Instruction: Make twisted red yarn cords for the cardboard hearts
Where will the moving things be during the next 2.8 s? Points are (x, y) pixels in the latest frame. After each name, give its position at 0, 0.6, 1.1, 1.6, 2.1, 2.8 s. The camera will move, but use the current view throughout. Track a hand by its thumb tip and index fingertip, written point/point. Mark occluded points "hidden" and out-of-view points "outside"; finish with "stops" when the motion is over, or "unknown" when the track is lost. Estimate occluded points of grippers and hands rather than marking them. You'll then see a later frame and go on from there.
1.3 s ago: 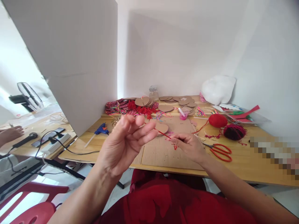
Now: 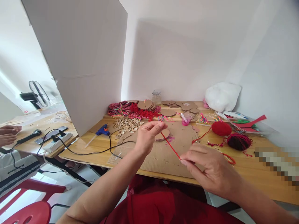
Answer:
red yarn strand from the ball: (171, 146) (181, 142) (179, 143) (172, 135) (175, 143) (181, 145)
left hand: (164, 123)/(164, 124) (181, 146)/(178, 148) (182, 145)/(181, 148) (169, 123)/(170, 125) (175, 132)/(174, 134) (183, 145)/(179, 146)
right hand: (184, 160)/(183, 166) (187, 132)/(185, 138) (181, 128)/(181, 131) (174, 145)/(174, 149) (182, 146)/(181, 150) (182, 139)/(181, 142)

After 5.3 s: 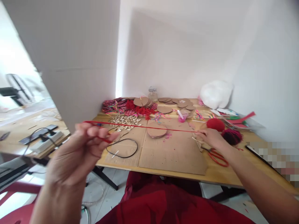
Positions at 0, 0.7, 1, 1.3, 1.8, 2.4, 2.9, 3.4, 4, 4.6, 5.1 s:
red yarn strand from the ball: (140, 127) (138, 138) (144, 140) (154, 143) (160, 151) (161, 149) (158, 141) (161, 142) (169, 148) (174, 138) (177, 138)
left hand: (97, 124)/(95, 134) (129, 125)/(131, 129) (137, 125)/(138, 128) (154, 138)/(154, 141) (162, 145)/(162, 149) (159, 140)/(165, 145) (157, 132)/(159, 134) (162, 131)/(162, 133) (173, 144)/(173, 145) (168, 141)/(168, 143) (173, 140)/(173, 141)
right hand: (193, 133)/(193, 135) (147, 146)/(146, 150) (152, 149)/(150, 154) (158, 144)/(158, 150) (162, 138)/(160, 142) (161, 142)/(161, 145) (160, 147)/(160, 151) (168, 149)/(166, 152) (173, 138)/(173, 142) (196, 139)/(195, 138) (220, 156)/(221, 155)

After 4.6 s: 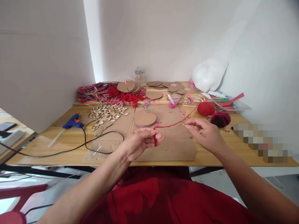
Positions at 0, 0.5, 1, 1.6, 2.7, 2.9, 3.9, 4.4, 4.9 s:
red yarn strand from the ball: (164, 127) (167, 126) (169, 123) (169, 123) (170, 121) (170, 122) (170, 122) (170, 117) (167, 120)
short bundle of red yarn: hidden hidden hidden hidden hidden hidden hidden (157, 130) (149, 122)
orange-handled scissors: hidden (206, 138) (200, 144) (192, 154) (192, 156) (192, 156) (192, 159) (195, 152) (201, 150)
left hand: (157, 132)/(156, 134) (163, 129)/(163, 131) (165, 128)/(165, 131) (168, 130)/(168, 133) (173, 135)/(173, 135) (173, 137)/(173, 135) (173, 142)/(173, 139) (158, 131)/(158, 129) (151, 120)/(150, 117)
right hand: (188, 126)/(187, 125) (209, 140)/(210, 138) unknown

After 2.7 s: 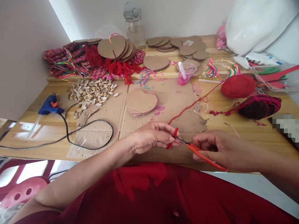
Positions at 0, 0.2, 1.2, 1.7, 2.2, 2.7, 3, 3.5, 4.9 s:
red yarn strand from the ball: (178, 117) (177, 117) (177, 116) (178, 116) (172, 122) (172, 122) (172, 122) (160, 123) hidden
short bundle of red yarn: hidden hidden hidden (153, 137) (142, 125) (141, 108) (142, 98) (140, 99) (138, 104)
orange-handled scissors: (200, 153) (200, 153) (198, 155) (203, 143) (212, 144) (224, 147) stops
left hand: (179, 140)/(179, 135) (179, 142)/(179, 135) (178, 147)/(178, 140) (156, 135)/(157, 128) (142, 120)/(141, 112) (124, 99)/(121, 95) (125, 94)/(122, 92) (124, 100)/(124, 99) (180, 159)/(172, 154)
right hand: (192, 160)/(203, 159) (191, 160)/(205, 159) (187, 159)/(201, 159) (202, 150)/(210, 152) unknown

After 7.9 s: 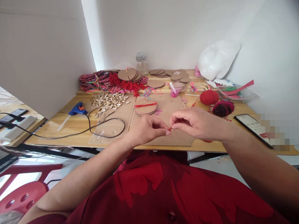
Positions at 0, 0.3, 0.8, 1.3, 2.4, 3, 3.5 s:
red yarn strand from the ball: (170, 129) (169, 119) (175, 110) (177, 109) (167, 112) (170, 117) (171, 121)
left hand: (174, 134)/(170, 134) (169, 120)/(165, 125) (161, 87)/(161, 89) (161, 91)/(164, 91) (154, 86)/(157, 87) (172, 116)/(170, 118) (172, 120)/(169, 122)
right hand: (174, 125)/(174, 129) (173, 118)/(169, 121) (177, 113)/(173, 114) (176, 114)/(172, 109) (173, 121)/(169, 124) (177, 112)/(172, 118) (176, 109)/(172, 116)

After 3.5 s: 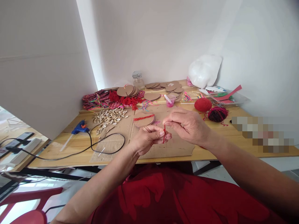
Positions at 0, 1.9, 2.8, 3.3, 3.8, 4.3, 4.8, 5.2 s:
red yarn strand from the ball: (164, 133) (122, 115) (121, 113) (119, 154) (115, 134) (129, 134) (143, 138) (148, 135)
left hand: (166, 132)/(164, 133) (14, 117)/(13, 124) outside (97, 124)/(99, 130) (93, 123)/(95, 128) (118, 117)/(120, 120) (146, 134)/(146, 137) (150, 137)/(150, 139)
right hand: (167, 122)/(165, 128) (183, 115)/(182, 113) (174, 116)/(173, 120) (148, 120)/(140, 112) (129, 130)/(130, 137) (138, 141)/(146, 149) (144, 126)/(148, 133) (148, 121)/(149, 128)

